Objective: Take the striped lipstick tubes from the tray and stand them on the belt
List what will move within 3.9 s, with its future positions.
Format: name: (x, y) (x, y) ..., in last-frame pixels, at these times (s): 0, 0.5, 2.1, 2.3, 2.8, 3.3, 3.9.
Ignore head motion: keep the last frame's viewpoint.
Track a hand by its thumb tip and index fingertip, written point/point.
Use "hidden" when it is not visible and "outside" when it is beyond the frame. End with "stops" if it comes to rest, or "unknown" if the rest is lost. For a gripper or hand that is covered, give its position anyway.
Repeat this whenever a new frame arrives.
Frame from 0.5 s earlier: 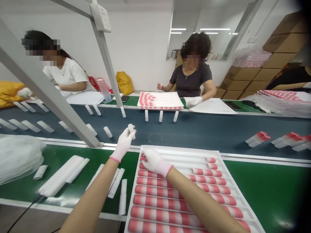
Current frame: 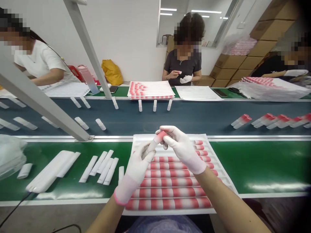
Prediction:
white lipstick tube: (152, 146) (159, 154) (185, 122) (191, 124) stops
pink gradient lipstick cap: (160, 137) (173, 142) (189, 116) (195, 118) stops
white lipstick tube: (121, 175) (121, 175) (121, 175) (125, 175) (133, 156) (158, 156) (163, 153)
pink gradient lipstick cap: (198, 142) (198, 142) (198, 142) (198, 142) (190, 142) (168, 144) (171, 146)
left hand: (153, 150)/(154, 145) (162, 160)/(164, 158) (123, 187)/(121, 183) (125, 180)/(123, 175) (136, 160)/(136, 159) (163, 160)/(165, 159) (161, 159)/(165, 157)
right hand: (163, 136)/(160, 130) (170, 141)/(166, 135) (183, 120)/(185, 115) (194, 130)/(193, 127) (190, 144)/(187, 142) (171, 145)/(163, 135) (169, 149)/(164, 139)

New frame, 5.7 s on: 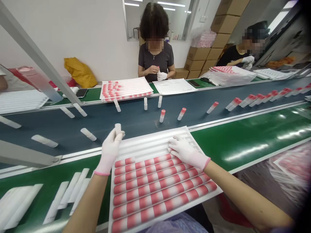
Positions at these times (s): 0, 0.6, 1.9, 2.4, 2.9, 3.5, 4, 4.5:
white lipstick tube: (118, 129) (143, 164) (150, 121) (179, 120) stops
pink gradient lipstick cap: (171, 150) (150, 157) (153, 116) (183, 113) stops
white lipstick tube: (88, 134) (88, 134) (88, 134) (106, 130) (145, 152) (145, 159) (143, 166) (142, 166)
pink gradient lipstick cap: hidden hidden hidden hidden (169, 138) (155, 148) (148, 160) (144, 160)
left hand: (121, 132)/(121, 129) (146, 159)/(151, 163) (117, 137)/(100, 128) (111, 131)/(111, 128) (145, 155)/(149, 149) (147, 160)/(150, 155) (148, 163)/(148, 157) (148, 165)/(149, 159)
right hand: (170, 149)/(172, 151) (155, 148)/(146, 136) (154, 120)/(153, 118) (180, 135)/(178, 136) (169, 140)/(168, 138) (157, 150)/(150, 136) (144, 165)/(142, 157) (145, 169)/(139, 152)

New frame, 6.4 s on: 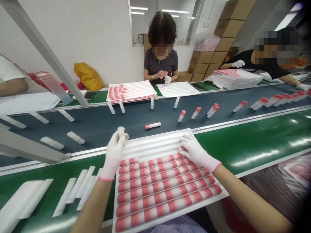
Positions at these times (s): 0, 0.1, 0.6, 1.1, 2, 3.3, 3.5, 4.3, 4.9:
white lipstick tube: (121, 132) (129, 140) (145, 152) (145, 160) (146, 158) (150, 125) stops
pink gradient lipstick cap: (182, 149) (179, 146) (153, 140) (150, 153) (150, 153) (165, 117) stops
white lipstick tube: (76, 137) (76, 137) (76, 137) (76, 137) (76, 137) (76, 137) (76, 137) (149, 167) (142, 169)
pink gradient lipstick cap: hidden hidden hidden hidden hidden hidden hidden (160, 152) (143, 164)
left hand: (127, 137)/(127, 133) (133, 141)/(133, 136) (146, 154)/(150, 158) (148, 158)/(150, 153) (148, 157)/(150, 163) (134, 127)/(124, 117) (107, 130)/(88, 125) (153, 161)/(158, 157) (149, 163)/(145, 151)
right hand: (179, 149)/(181, 152) (175, 146)/(176, 148) (154, 143)/(148, 133) (146, 157)/(148, 150) (143, 159)/(145, 154) (168, 125)/(169, 118) (187, 145)/(185, 147) (162, 151)/(154, 136) (145, 160)/(143, 157)

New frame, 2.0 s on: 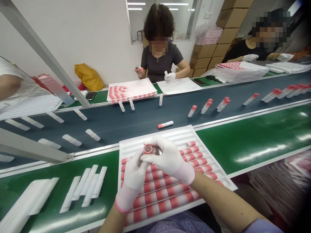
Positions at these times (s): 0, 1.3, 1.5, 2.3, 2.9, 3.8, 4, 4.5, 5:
white lipstick tube: (145, 155) (163, 120) stops
pink gradient lipstick cap: (148, 150) (162, 114) stops
white lipstick tube: (93, 135) (93, 135) (93, 135) (147, 162) (141, 166) (146, 127) stops
pink gradient lipstick cap: hidden hidden hidden (158, 149) (141, 161) (154, 117) stops
white lipstick tube: (72, 140) (72, 140) (72, 140) (72, 140) (72, 140) (116, 149) (125, 151) (143, 159) (140, 165)
pink gradient lipstick cap: hidden hidden hidden hidden hidden (155, 160) (154, 158) (154, 147) (144, 157)
left hand: (149, 155)/(151, 159) (134, 125)/(125, 115) (109, 129)/(90, 124) (153, 157)/(159, 154) (150, 160)/(146, 148) unknown
right hand: (143, 157)/(145, 151) (169, 122)/(170, 115) (188, 141)/(186, 144) (162, 147)/(154, 133) (146, 157)/(144, 154) (157, 165)/(155, 164) (156, 159)/(150, 154) (154, 152)/(153, 142) (143, 162)/(144, 158)

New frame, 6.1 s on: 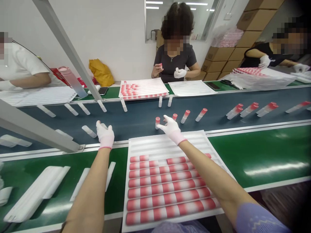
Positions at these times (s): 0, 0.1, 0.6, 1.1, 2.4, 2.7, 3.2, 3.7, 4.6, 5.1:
white lipstick tube: (104, 127) (106, 126) (154, 154) (167, 167) (166, 171) (163, 166) (160, 126) (181, 129) stops
pink gradient lipstick cap: hidden hidden (175, 146) (171, 153) (174, 168) (170, 162) (160, 121) (173, 122) stops
white lipstick tube: (89, 131) (89, 131) (89, 131) (89, 131) (89, 131) (89, 131) (113, 131) (136, 131) (174, 174) (157, 124)
pink gradient lipstick cap: hidden hidden hidden hidden hidden hidden (181, 160) (182, 155) (172, 158) (158, 117)
left hand: (110, 126)/(100, 121) (111, 127)/(107, 123) (155, 151)/(156, 146) (164, 163)/(168, 168) (161, 166)/(165, 165) (161, 162)/(164, 157) (118, 125)/(106, 119) (136, 132)/(135, 125) (168, 163)/(164, 169) (109, 128)/(91, 124)
right hand: (159, 127)/(160, 121) (163, 140)/(164, 136) (172, 148)/(169, 136) (169, 151)/(163, 141) (159, 167)/(156, 156) (154, 165)/(159, 160) (159, 124)/(162, 117) (177, 156)/(176, 158) (168, 161)/(161, 149) (156, 119)/(153, 115)

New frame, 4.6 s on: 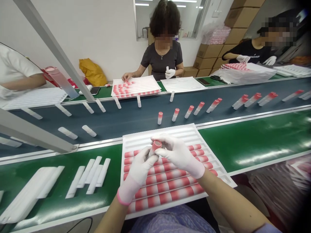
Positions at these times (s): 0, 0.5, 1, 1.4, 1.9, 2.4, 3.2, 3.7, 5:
white lipstick tube: (152, 152) (146, 118) (154, 121) stops
pink gradient lipstick cap: (157, 145) (148, 112) (160, 113) stops
white lipstick tube: (89, 131) (89, 131) (109, 127) (146, 139) (153, 148) (150, 156) (148, 120) hidden hidden
pink gradient lipstick cap: hidden hidden hidden (172, 137) (162, 139) (153, 150) (149, 116) hidden hidden
white lipstick tube: (68, 133) (68, 133) (68, 133) (68, 133) (68, 133) (68, 133) (96, 129) (111, 127) (142, 149)
pink gradient lipstick cap: hidden hidden hidden hidden hidden hidden (148, 158) (149, 156) (148, 144)
left hand: (158, 153)/(156, 160) (102, 126)/(83, 123) (110, 129)/(109, 126) (147, 141)/(150, 136) (157, 151)/(157, 151) (155, 154)/(157, 150) (98, 123)/(82, 120) (117, 131)/(116, 126) (148, 150)/(151, 154)
right hand: (158, 151)/(151, 141) (148, 116)/(146, 112) (179, 149)/(180, 152) (169, 140)/(167, 135) (161, 142)/(154, 131) (150, 155)/(149, 152) (148, 120)/(150, 116) (147, 156)/(146, 153) (144, 150)/(144, 143)

